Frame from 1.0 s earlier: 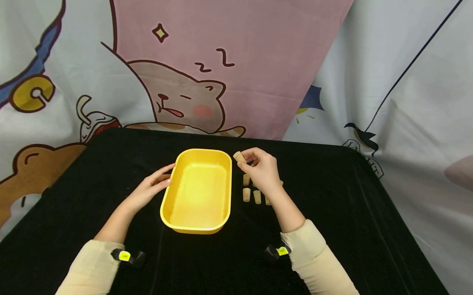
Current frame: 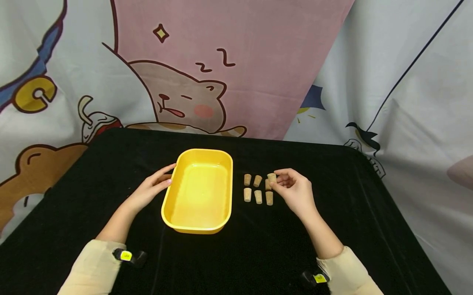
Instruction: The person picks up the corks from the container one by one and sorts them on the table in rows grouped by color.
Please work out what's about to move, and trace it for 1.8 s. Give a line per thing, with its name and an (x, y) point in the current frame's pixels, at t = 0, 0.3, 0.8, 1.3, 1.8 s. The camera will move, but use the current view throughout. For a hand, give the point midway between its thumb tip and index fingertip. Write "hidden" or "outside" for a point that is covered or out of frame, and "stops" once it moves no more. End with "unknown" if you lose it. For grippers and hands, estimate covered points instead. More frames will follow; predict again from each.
light tan cork: (272, 179) (277, 186) (280, 195) (281, 199) (282, 200)
right hand: (278, 178) (283, 185) (287, 195) (287, 199) (287, 200)

